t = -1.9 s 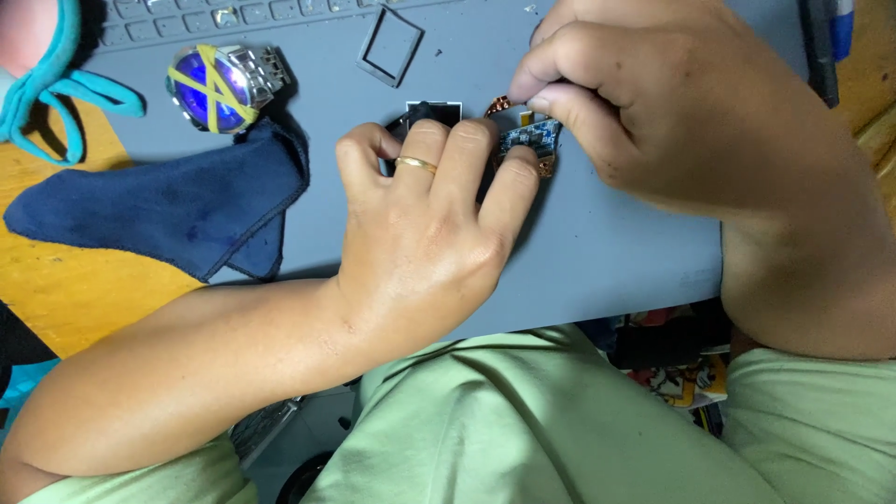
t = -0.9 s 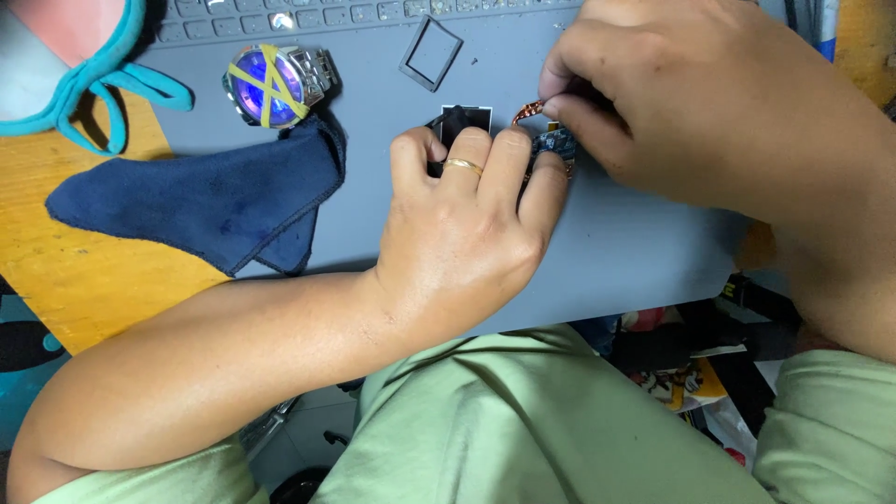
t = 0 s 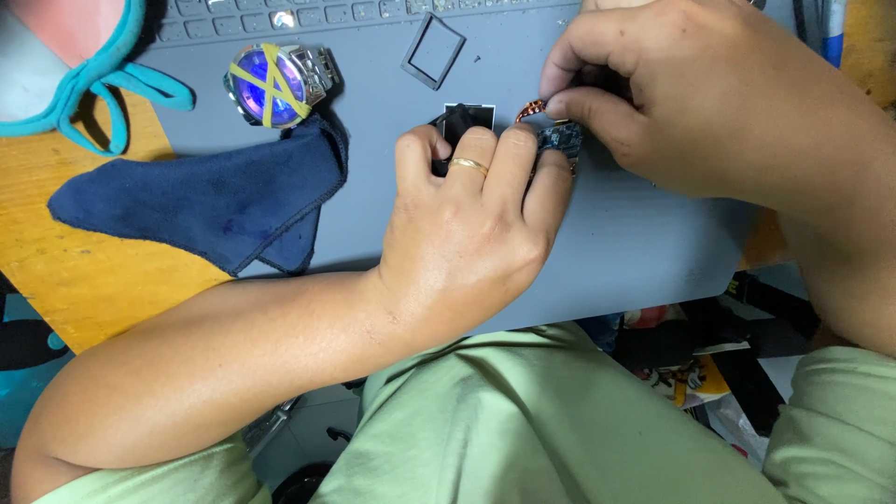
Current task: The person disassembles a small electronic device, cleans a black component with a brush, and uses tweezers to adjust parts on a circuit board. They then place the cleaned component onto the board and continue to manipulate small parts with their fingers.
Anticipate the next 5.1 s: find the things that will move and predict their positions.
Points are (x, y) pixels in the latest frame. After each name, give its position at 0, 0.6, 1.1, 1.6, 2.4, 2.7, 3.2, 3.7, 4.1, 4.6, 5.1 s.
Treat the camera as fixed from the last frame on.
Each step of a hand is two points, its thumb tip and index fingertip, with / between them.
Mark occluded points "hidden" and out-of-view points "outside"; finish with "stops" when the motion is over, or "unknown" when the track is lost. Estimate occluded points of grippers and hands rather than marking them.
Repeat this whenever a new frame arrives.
blue circuit board in copper-colored watch case: (552, 141) (550, 140) (553, 139) (556, 135) (571, 121) (568, 125) (574, 126) (569, 128) (570, 124) (569, 124) (561, 131)
left hand: (510, 158)/(527, 171) (500, 154)/(523, 170) (509, 153)/(533, 161) (520, 146)/(532, 162) (563, 133)/(566, 121) (558, 141)/(567, 120) (580, 143)/(526, 141) (582, 164)/(492, 169) (566, 132)/(537, 154) (547, 157)/(572, 108) (549, 151)/(513, 204)
right hand: (564, 98)/(563, 101) (564, 97)/(571, 95) (563, 96)/(571, 94) (581, 72)/(580, 74) (611, 94)/(609, 91) (612, 108)/(604, 100) (602, 132)/(609, 106) (602, 141)/(609, 104) (603, 135)/(601, 102) (589, 137)/(597, 102) (569, 100)/(588, 105)

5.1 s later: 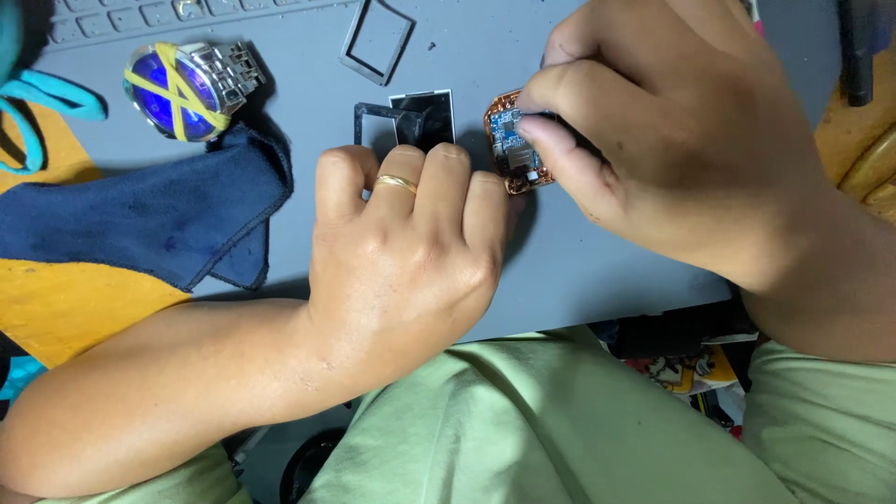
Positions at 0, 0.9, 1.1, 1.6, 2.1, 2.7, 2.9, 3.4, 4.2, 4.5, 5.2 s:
blue circuit board in copper-colored watch case: (518, 140) (515, 143) (517, 144) (515, 147) (513, 150) (513, 144) (512, 144) (519, 140) (514, 149) (500, 145) (515, 136)
left hand: (499, 169)/(459, 233) (494, 165)/(449, 236) (492, 164)/(450, 235) (494, 169)/(451, 237) (510, 174)/(437, 204) (517, 186)/(428, 191) (516, 182)/(429, 189) (507, 223)/(424, 164) (478, 157)/(521, 66) (466, 185)/(432, 108) (489, 154)/(474, 98)
right hand: (534, 97)/(554, 106) (546, 107)/(550, 112) (548, 107)/(553, 109) (540, 99)/(559, 98) (546, 99)/(565, 98) (551, 103)/(569, 101) (546, 104)/(567, 97) (576, 97)/(583, 86) (525, 206)/(598, 162) (544, 186)/(567, 117) (531, 162)/(561, 128)

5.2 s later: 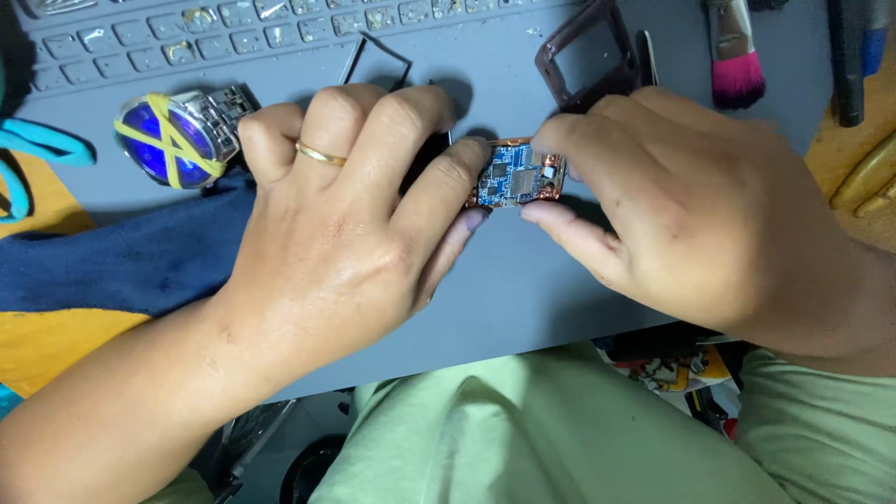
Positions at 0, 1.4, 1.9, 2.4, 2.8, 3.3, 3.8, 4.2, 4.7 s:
left hand: (490, 195)/(472, 139) (491, 181)/(490, 129) (492, 187)/(475, 137) (521, 194)/(465, 145) (524, 196)/(479, 143) (529, 195)/(483, 142) (530, 194)/(472, 151) (515, 199)/(471, 147) (476, 165)/(488, 159)
right hand: (530, 194)/(560, 162) (569, 157)/(559, 164) (558, 176)/(551, 157) (559, 179)/(556, 148) (559, 175)/(556, 146) (557, 175)/(550, 158) (548, 158)/(561, 173) (550, 150)/(548, 176) (542, 149)/(558, 173)

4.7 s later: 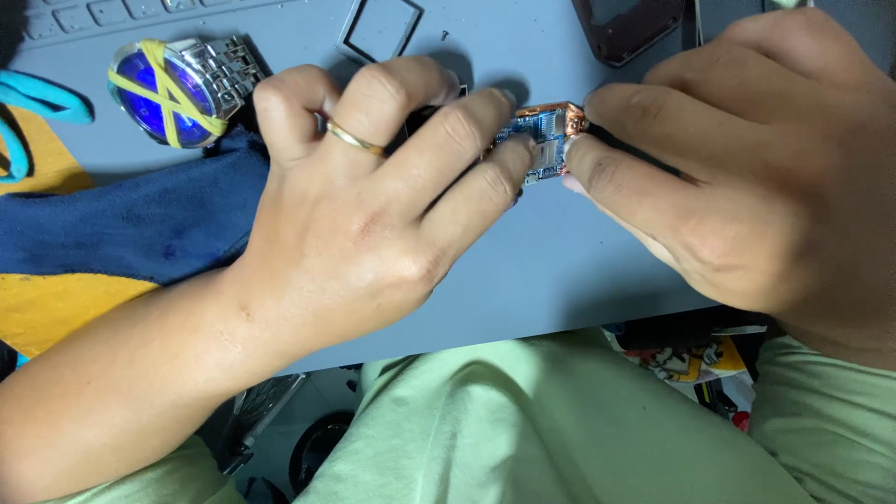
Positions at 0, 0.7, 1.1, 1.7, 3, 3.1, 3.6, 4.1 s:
blue circuit board in copper-colored watch case: (533, 143) (539, 143) (561, 141) (536, 151) (535, 149) (536, 150) (526, 147) (519, 163)
small black display screen with white edge: (434, 112) (452, 115) (462, 106) (450, 109) (443, 116) (443, 118) (425, 117) (406, 116)
left hand: (497, 140)/(509, 134) (490, 163)/(530, 133) (495, 159)/(545, 123) (485, 166)/(505, 148) (470, 140)/(464, 167) (464, 135)/(465, 168) (473, 121)/(478, 95) (511, 209)/(481, 184)
right hand: (568, 125)/(584, 152) (568, 150)/(608, 143) (590, 143)/(626, 134) (559, 160)/(564, 142) (565, 138)/(559, 162) (564, 142)/(560, 162) (513, 184)/(567, 141) (617, 129)/(591, 120)

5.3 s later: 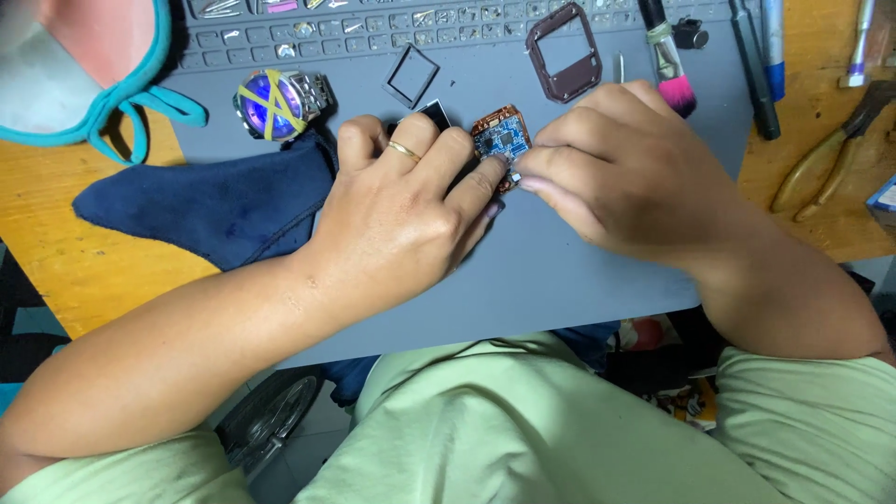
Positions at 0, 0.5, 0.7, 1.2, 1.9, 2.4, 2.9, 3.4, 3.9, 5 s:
left hand: (500, 186)/(484, 160) (502, 206)/(490, 170) (501, 205)/(490, 170) (496, 202)/(488, 163) (497, 187)/(490, 152) (493, 182)/(485, 152) (496, 168)/(479, 159) (496, 165)/(478, 157) (499, 165)/(478, 155) (498, 170)/(484, 180)
right hand: (520, 171)/(526, 165) (515, 181)/(525, 170) (516, 178)/(523, 170) (518, 167)/(519, 161) (520, 171)/(520, 168) (543, 157)/(523, 168) (527, 159)/(528, 167) (536, 160)/(532, 170) (539, 169)/(536, 178) (547, 162)/(537, 177)

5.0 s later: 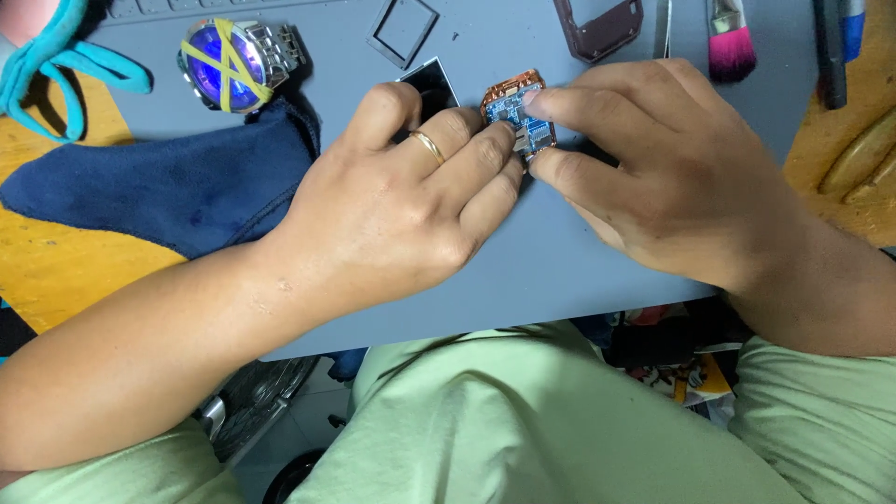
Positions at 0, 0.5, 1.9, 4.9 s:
blue circuit board in copper-colored watch case: (519, 119) (521, 117) (518, 120) (546, 160)
left hand: (508, 154)/(491, 165) (507, 164)/(508, 161) (511, 162)/(510, 149) (516, 187)/(467, 161)

